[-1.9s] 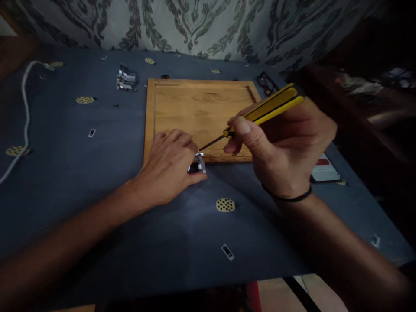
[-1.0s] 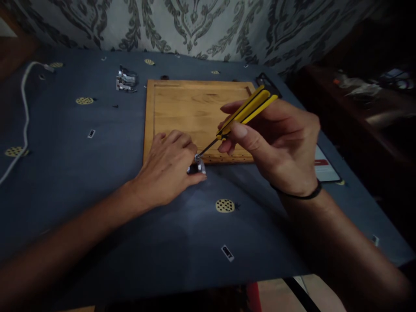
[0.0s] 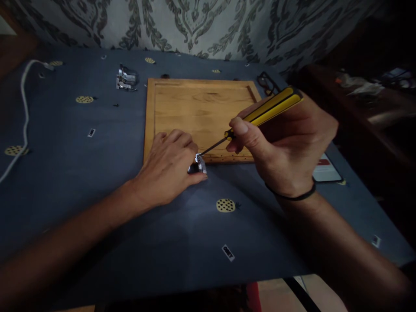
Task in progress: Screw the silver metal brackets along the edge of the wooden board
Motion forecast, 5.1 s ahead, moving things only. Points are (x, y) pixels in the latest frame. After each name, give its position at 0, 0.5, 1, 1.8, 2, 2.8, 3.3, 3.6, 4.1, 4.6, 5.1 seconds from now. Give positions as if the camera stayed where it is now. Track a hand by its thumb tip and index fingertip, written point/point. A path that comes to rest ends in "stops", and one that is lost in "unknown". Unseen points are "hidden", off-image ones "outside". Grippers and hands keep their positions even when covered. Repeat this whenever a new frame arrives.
yellow and black screwdriver: (255, 118) (247, 121) (237, 112) (237, 109) (241, 109) (243, 110) (244, 113) (242, 112) (267, 110) (249, 119) (246, 120)
right hand: (224, 129)/(236, 123) (223, 132)/(228, 116) (215, 126)/(225, 123) (223, 122)/(227, 123) (221, 119)/(229, 119) (223, 120)/(231, 120) (218, 122)/(234, 122) (224, 122)/(226, 108) (239, 115)/(257, 111) (224, 124)/(240, 123) (221, 128)/(230, 121)

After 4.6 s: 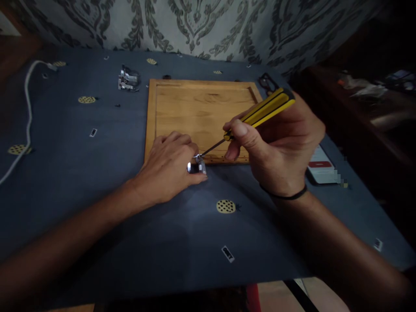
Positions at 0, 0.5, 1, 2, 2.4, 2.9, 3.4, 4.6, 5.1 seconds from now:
yellow and black screwdriver: (250, 120) (247, 122) (230, 115) (240, 119) (234, 115) (263, 104) (244, 115) (249, 114) (239, 120)
right hand: (225, 125)/(241, 124) (221, 129)/(231, 122) (203, 127)/(231, 122) (208, 130)/(232, 128) (222, 122)/(221, 117) (240, 104)/(253, 112) (224, 121)/(238, 125) (221, 123)/(246, 122) (209, 130)/(234, 128)

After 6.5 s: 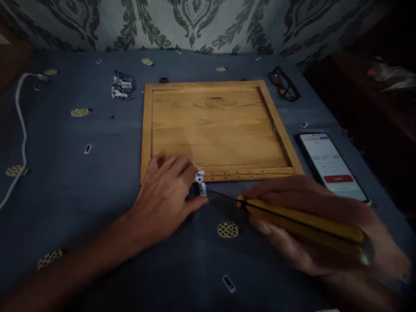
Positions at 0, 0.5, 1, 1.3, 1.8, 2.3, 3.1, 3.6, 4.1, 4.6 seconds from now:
yellow and black screwdriver: (286, 219) (278, 246) (309, 206) (285, 180) (263, 172) (243, 162) (262, 168) (254, 170) (233, 165) (261, 170)
right hand: (243, 216)/(243, 206) (271, 249)/(250, 227) (251, 199)/(265, 183) (243, 176)/(259, 173) (233, 172)/(247, 171) (215, 178)/(220, 163) (221, 169)/(244, 176) (216, 173)/(235, 175) (215, 178)/(214, 165) (223, 174)/(249, 171)

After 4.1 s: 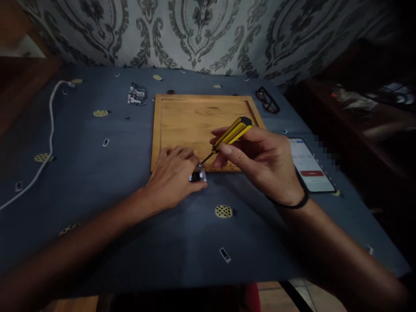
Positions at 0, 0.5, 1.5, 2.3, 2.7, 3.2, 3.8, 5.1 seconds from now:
yellow and black screwdriver: (227, 141) (245, 146) (235, 151) (245, 144) (241, 147) (221, 147) (242, 140) (229, 145)
right hand: (216, 149)/(214, 145) (221, 150)/(238, 149) (218, 159)/(220, 165) (228, 147)/(231, 141) (221, 151)/(227, 146) (208, 161)/(214, 158) (221, 143)/(230, 144) (223, 153)/(215, 151)

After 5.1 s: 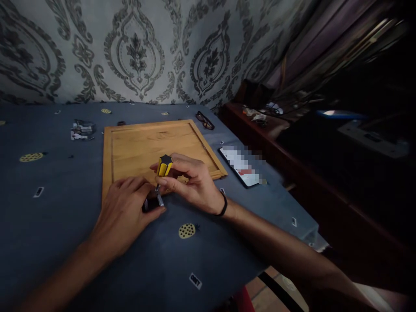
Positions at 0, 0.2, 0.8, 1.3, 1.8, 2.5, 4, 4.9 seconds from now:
yellow and black screwdriver: (162, 172) (165, 176) (172, 165) (168, 168) (166, 173) (166, 174) (171, 169) (172, 169)
left hand: (160, 203)/(157, 194) (160, 202)/(157, 194) (162, 205)/(154, 196) (164, 205)/(155, 192) (163, 205)/(155, 194) (163, 205)/(155, 193) (163, 208)/(152, 190) (149, 217)/(142, 187)
right hand: (154, 181)/(156, 178) (152, 189)/(167, 182) (163, 169)/(163, 156) (157, 174)/(161, 165) (155, 183)/(159, 174) (151, 182)/(162, 174) (155, 177)/(170, 175) (155, 177)/(169, 177)

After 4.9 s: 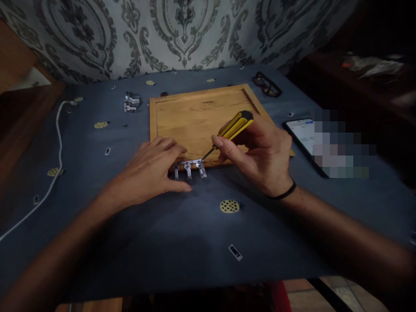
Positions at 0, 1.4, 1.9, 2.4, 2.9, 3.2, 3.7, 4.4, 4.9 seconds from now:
yellow and black screwdriver: (228, 135) (228, 135) (228, 135) (235, 131) (228, 134) (223, 137) (231, 132) (227, 136) (223, 137)
left hand: (192, 186)/(186, 157) (206, 178)/(195, 167) stops
right hand: (206, 143)/(221, 145) (208, 141)/(223, 144) (207, 143)/(223, 144) (211, 139)/(226, 141) (206, 143)/(222, 142) (199, 149)/(216, 141) (205, 137)/(227, 138) (204, 147)/(223, 144) (202, 146)/(219, 147)

